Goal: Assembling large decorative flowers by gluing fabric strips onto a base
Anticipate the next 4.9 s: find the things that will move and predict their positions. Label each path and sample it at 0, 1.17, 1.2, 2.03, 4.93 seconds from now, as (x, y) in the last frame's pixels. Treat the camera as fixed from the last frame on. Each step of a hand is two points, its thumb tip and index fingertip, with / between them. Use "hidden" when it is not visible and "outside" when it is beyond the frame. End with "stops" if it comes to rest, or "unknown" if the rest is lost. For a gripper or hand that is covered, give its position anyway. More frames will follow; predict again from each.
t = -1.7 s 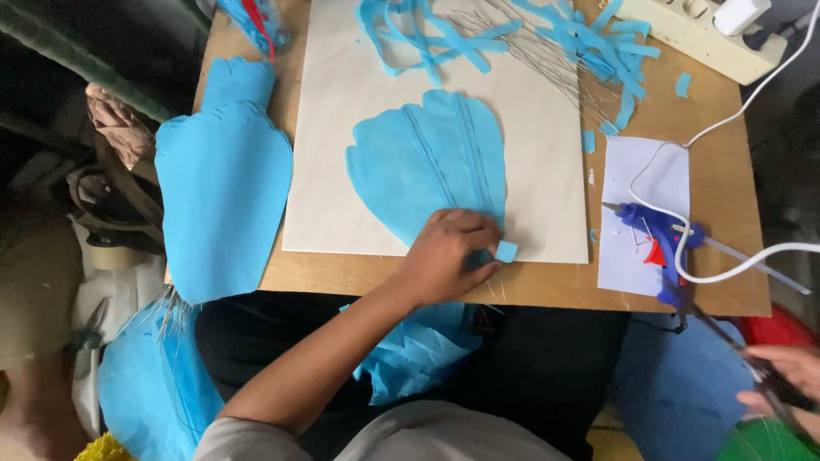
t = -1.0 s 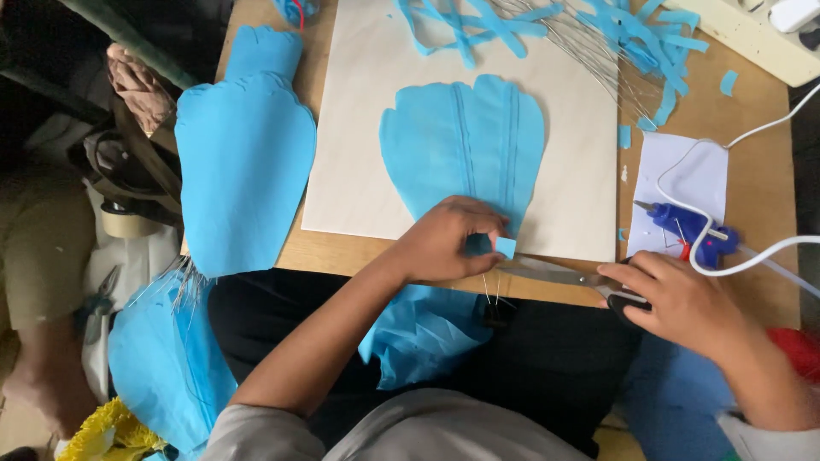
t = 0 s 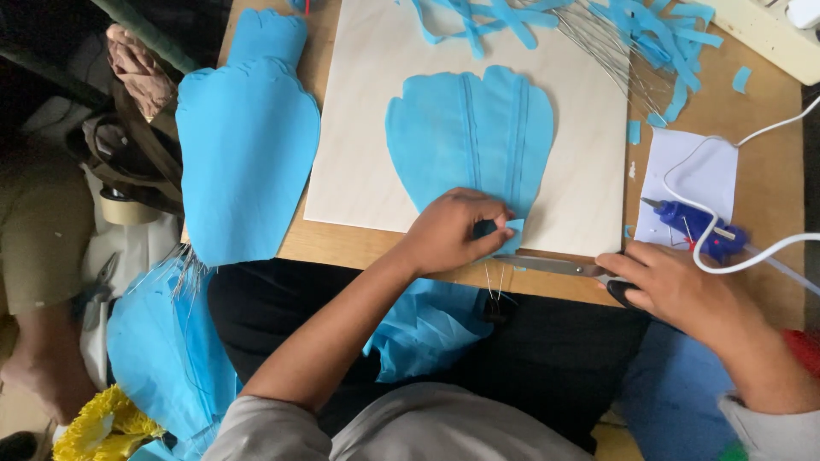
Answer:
black-handled scissors: (583, 269) (788, 183) (786, 182) (778, 183) (778, 183)
blue fabric strip: (514, 230) (351, 310) (351, 310) (445, 324) hidden
left hand: (511, 231)/(501, 233) (339, 302)/(350, 297) (340, 305)/(350, 303) (448, 325)/(442, 326) (352, 298)/(367, 289)
right hand: (631, 291)/(603, 258) (767, 209)/(801, 202) (765, 207)/(798, 201) (448, 335)/(452, 314) outside

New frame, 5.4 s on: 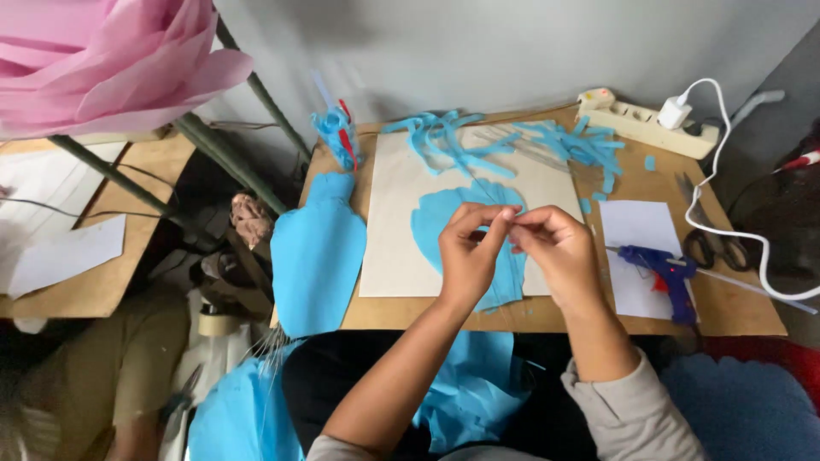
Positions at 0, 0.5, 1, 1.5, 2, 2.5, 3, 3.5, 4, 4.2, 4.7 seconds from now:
thin metal wire: (497, 202) (500, 231) (484, 226) (474, 213) (454, 195) (435, 215) (441, 199) (446, 194) (446, 199) (451, 199) (452, 201)
left hand: (511, 211)/(511, 210) (509, 216)/(511, 215) (517, 250)/(516, 241) (519, 264)/(512, 251) (510, 264)/(506, 254) (507, 267)/(504, 264) (507, 277)/(501, 274) (504, 273)/(500, 265) (498, 271)/(495, 262) (498, 273)/(495, 264) (493, 268)/(489, 258)
right hand: (513, 230)/(515, 218) (544, 289)/(542, 282) (536, 279)/(537, 272) (524, 282)/(522, 276) (520, 284)/(519, 280) (526, 284)/(523, 281) (516, 288)/(520, 287) (516, 292)/(518, 293) (507, 295)/(510, 291) stops

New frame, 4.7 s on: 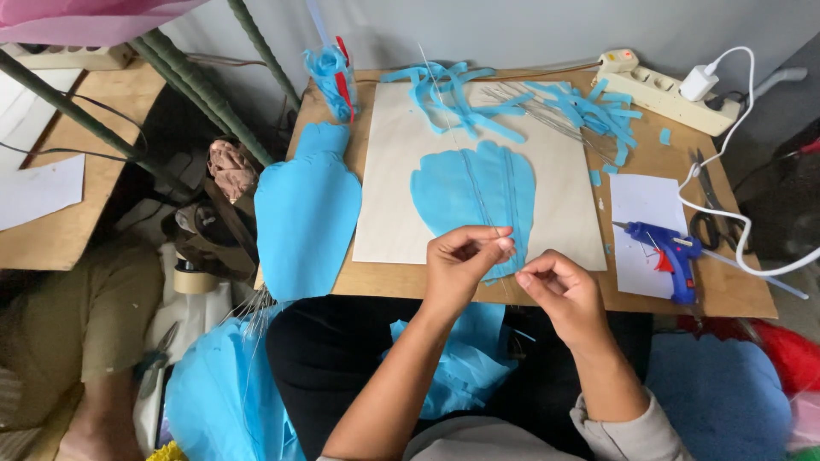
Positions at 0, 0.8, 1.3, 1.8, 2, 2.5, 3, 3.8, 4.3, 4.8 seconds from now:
thin metal wire: (470, 164) (464, 174) (471, 187) (472, 201) (486, 198) (496, 214) (490, 222) (510, 247) stops
left hand: (512, 243)/(508, 231) (497, 230)/(494, 221) (495, 227)/(492, 218) (503, 234)/(498, 223) (510, 238)/(506, 226) (517, 245)/(513, 232) (495, 226)/(492, 217) (509, 247)/(508, 232) (502, 242)/(502, 238) (500, 234)/(501, 229)
right hand: (520, 274)/(521, 268) (515, 281)/(518, 275) (519, 281)/(522, 272) (517, 282)/(520, 270) (516, 282)/(519, 269) (514, 268)/(518, 268) (512, 275)/(516, 275) (516, 283)/(513, 279) stops

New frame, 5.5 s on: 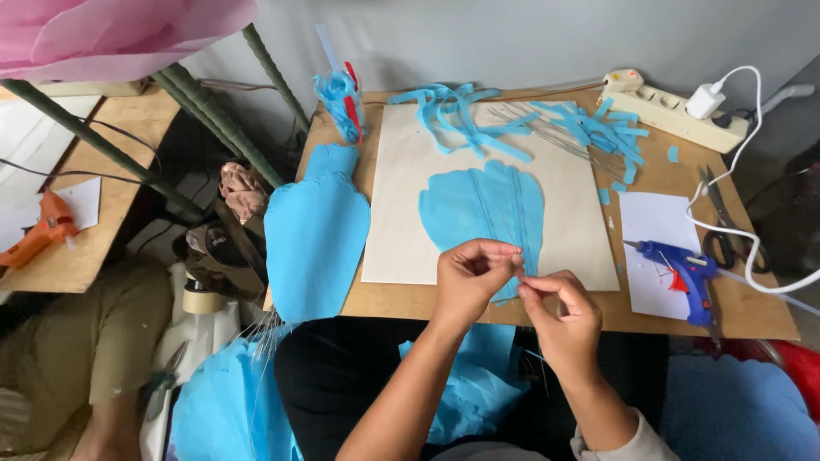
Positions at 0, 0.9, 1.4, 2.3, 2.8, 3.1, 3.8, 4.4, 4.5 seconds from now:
thin metal wire: (519, 271) (505, 264) (498, 259) (492, 257) (519, 271) (509, 285) (498, 382) (492, 372) (518, 344)
left hand: (519, 259)/(518, 252) (505, 252)/(501, 243) (491, 236)/(489, 231) (476, 218)/(449, 214) (506, 236)/(503, 227) (467, 222)/(464, 214) (481, 363)/(480, 354) (474, 368)/(477, 358) (461, 347)/(469, 328)
right hand: (523, 286)/(524, 281) (506, 280)/(511, 282) (509, 281)/(510, 290) (507, 288)/(507, 294) (514, 286)/(519, 280) (549, 339)/(547, 331) (541, 443)/(536, 440) (542, 436)/(539, 431) (557, 416)/(554, 408)

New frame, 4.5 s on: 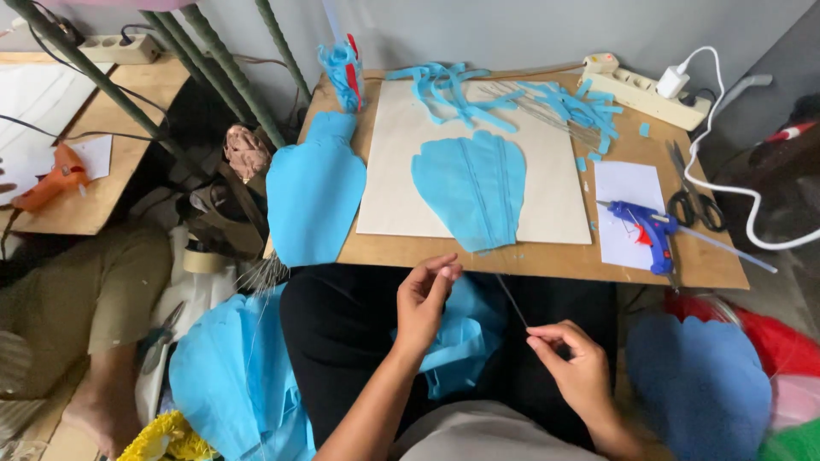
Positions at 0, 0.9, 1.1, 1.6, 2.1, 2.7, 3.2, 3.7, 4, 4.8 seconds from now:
blue fabric petal with ribs: (473, 187) (501, 184) (501, 185) (499, 192) stops
thin metal wire: (498, 279) (496, 182) (487, 184) (481, 184) (478, 184) (480, 187) (480, 186) (481, 187) (483, 194) (482, 202)
left hand: (447, 269)/(454, 256) (476, 186)/(471, 153) (469, 178)/(461, 149) (461, 175)/(456, 139) (469, 172)/(455, 142) (477, 177)/(456, 143) (476, 176)/(455, 143) (476, 175)/(456, 143) (479, 174)/(458, 143) (476, 181)/(456, 148)
right hand: (531, 341)/(529, 333) (528, 217)/(524, 202) (516, 228)/(510, 213) (508, 236)/(504, 220) (506, 237)/(501, 222) (511, 244)/(505, 230) (513, 245)/(505, 233) (513, 243)/(506, 230) (583, 227)/(580, 222) (669, 236)/(674, 238)

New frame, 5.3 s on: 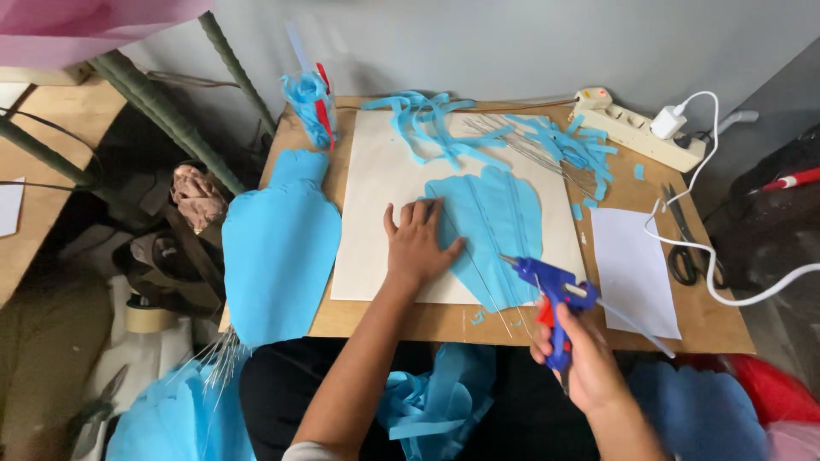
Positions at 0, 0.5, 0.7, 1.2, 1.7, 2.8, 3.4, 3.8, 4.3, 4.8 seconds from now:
blue hot glue gun: (553, 287) (474, 168) (466, 174) (463, 178) (464, 179) (469, 185) stops
right hand: (560, 307)/(538, 305) (468, 178)/(472, 183) (464, 183)/(472, 192) (461, 190)/(476, 190) (460, 192)/(481, 184) (466, 199)/(485, 194) (469, 199)/(488, 194) (466, 200)/(484, 194) (468, 200)/(488, 196) (470, 204)/(490, 198)

